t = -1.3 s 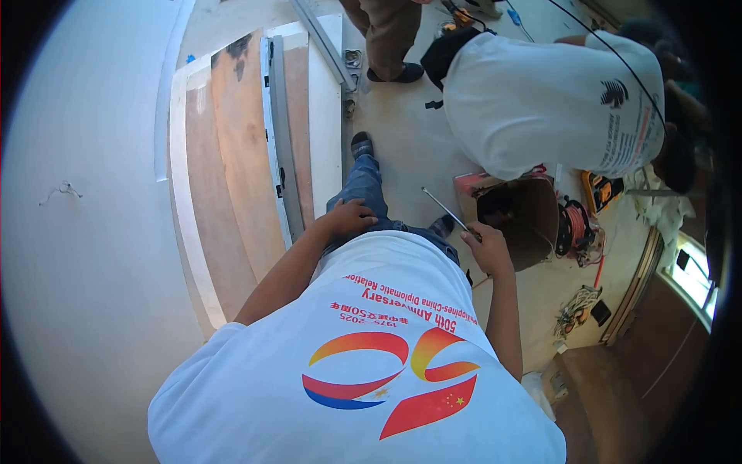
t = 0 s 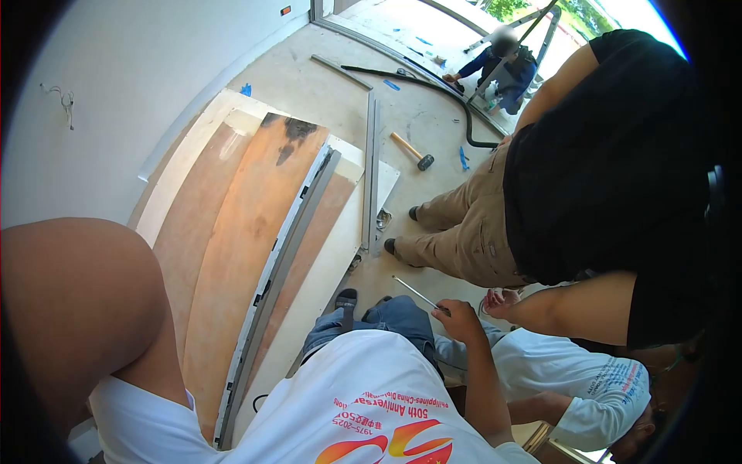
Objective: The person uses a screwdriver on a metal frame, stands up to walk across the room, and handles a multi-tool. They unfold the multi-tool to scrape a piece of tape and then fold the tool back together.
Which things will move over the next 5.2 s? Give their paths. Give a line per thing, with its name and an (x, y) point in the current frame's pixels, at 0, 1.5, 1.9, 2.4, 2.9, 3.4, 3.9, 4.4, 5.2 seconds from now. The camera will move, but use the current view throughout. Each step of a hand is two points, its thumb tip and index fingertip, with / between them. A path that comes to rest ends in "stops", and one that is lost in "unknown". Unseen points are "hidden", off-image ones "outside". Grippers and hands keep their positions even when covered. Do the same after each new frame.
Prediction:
green-handled screwdriver: (425, 299) (476, 113) (463, 74) (439, 54) (424, 82) (431, 85) (460, 58) (458, 29) outside
yellow-handled screwdriver: hidden (428, 83) (428, 83) (428, 83) (431, 85) (434, 87) (446, 55) (442, 7) outside
right hand: (434, 312)/(438, 307) (474, 113)/(477, 120) (458, 75)/(463, 80) (438, 55)/(442, 58) (429, 82)/(427, 82) (434, 87)/(434, 87) (455, 55)/(455, 58) (453, 26)/(451, 29) outside

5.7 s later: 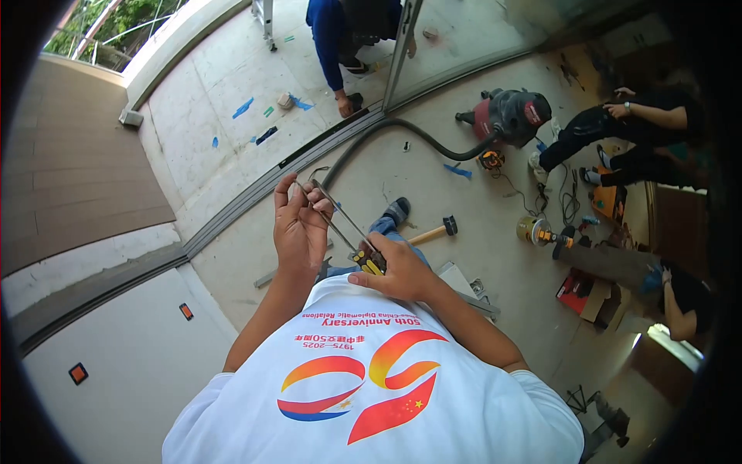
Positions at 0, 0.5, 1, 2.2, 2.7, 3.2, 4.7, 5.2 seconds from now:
green-handled screwdriver: (354, 226) (478, 304) (469, 314) (586, 291) (629, 165) (597, 151) (655, 168) (664, 188)
yellow-handled screwdriver: (351, 246) (475, 301) (466, 310) (585, 288) (628, 162) (597, 149) (655, 167) (663, 188)
silver folding multi-tool: hidden hidden hidden (574, 179) (574, 179) (574, 179) (658, 177) (668, 200)
left hand: (295, 190)/(293, 175) (440, 194)/(431, 176) (670, 93)/(657, 119) (677, 242)/(667, 243) (632, 171)/(627, 176) (602, 155)/(599, 147) (658, 172)/(655, 170) (664, 190)/(662, 190)
right hand: (355, 273)/(367, 253) (465, 301)/(465, 308) (457, 311)/(455, 315) (579, 289)/(579, 293) (631, 169)/(629, 169) (587, 176)/(584, 177) (656, 175)/(654, 177) (664, 195)/(664, 201)

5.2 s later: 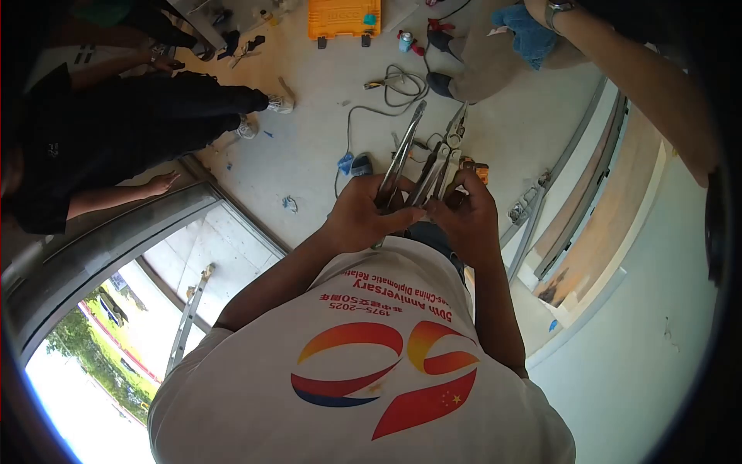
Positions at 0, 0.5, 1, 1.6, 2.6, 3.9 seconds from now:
green-handled screwdriver: (394, 174) (562, 315) (599, 319) (654, 192) hidden outside
yellow-handled screwdriver: (392, 166) (562, 312) (598, 319) (654, 189) hidden outside
silver folding multi-tool: (437, 166) (586, 325) (612, 336) (666, 197) hidden hidden
left hand: (414, 216)/(411, 203) (561, 328)/(555, 325) (594, 332)/(594, 326) (657, 212)/(652, 208) unknown
right hand: (430, 205)/(445, 194) (572, 342)/(591, 322) (603, 346)/(617, 340) (658, 218)/(660, 208) unknown

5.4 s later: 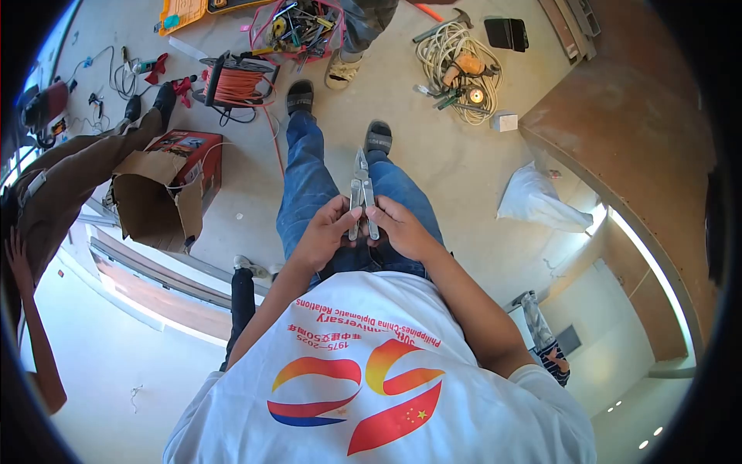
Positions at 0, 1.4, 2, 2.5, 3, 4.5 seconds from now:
silver folding multi-tool: (362, 197) (600, 242) hidden hidden hidden hidden
left hand: (358, 208)/(361, 213) (595, 272)/(585, 268) unknown
right hand: (369, 209)/(362, 216) (589, 258)/(577, 252) (683, 93)/(674, 95) unknown

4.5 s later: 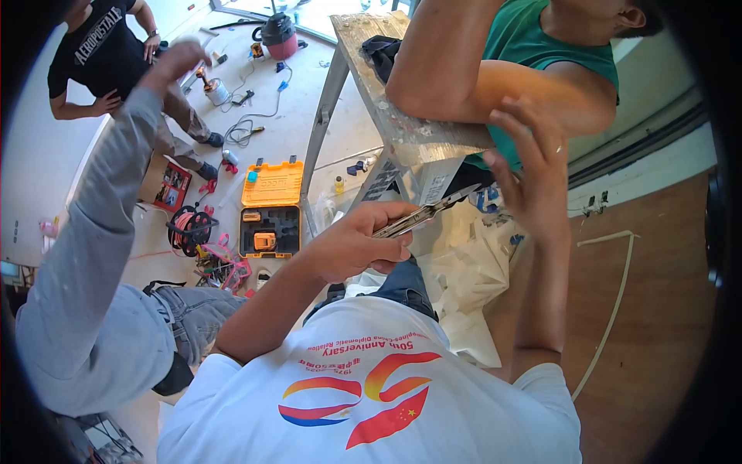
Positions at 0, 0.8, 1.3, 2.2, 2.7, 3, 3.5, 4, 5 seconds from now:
silver folding multi-tool: (420, 216) (413, 223) (386, 226) (395, 229) (388, 233) (383, 254) (301, 350) (224, 421) (100, 367)
left hand: (406, 255)/(430, 226) (435, 240)/(416, 220) (402, 246)/(374, 218) (403, 246)/(390, 255) (392, 257)/(382, 248) (384, 277)/(374, 258) (282, 354)/(310, 350) (224, 423)/(234, 419) (94, 368)/(96, 360)
right hand: (490, 164)/(492, 139) (434, 223)/(431, 215) (402, 225)/(405, 215) (411, 228)/(421, 237) (402, 234)/(411, 247) (419, 236)/(436, 238) (302, 297)/(301, 312) (202, 411)/(214, 419) (92, 355)/(99, 355)

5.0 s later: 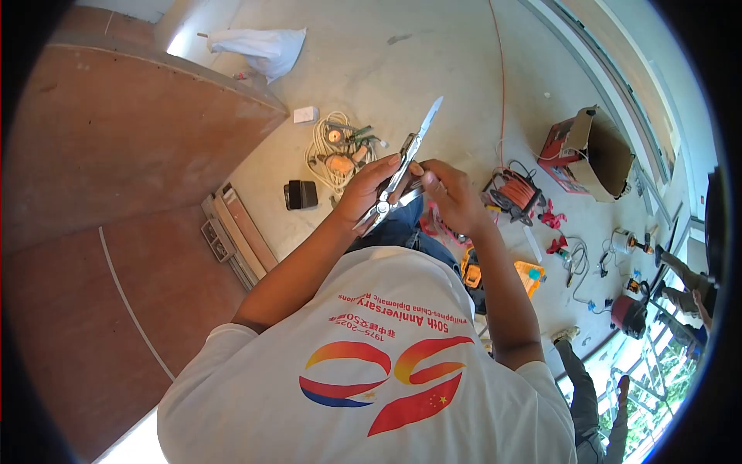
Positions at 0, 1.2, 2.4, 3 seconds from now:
silver folding multi-tool: (394, 183) outside outside hidden
left hand: (389, 149)/(413, 177) outside unknown
right hand: (428, 169)/(422, 174) outside outside unknown

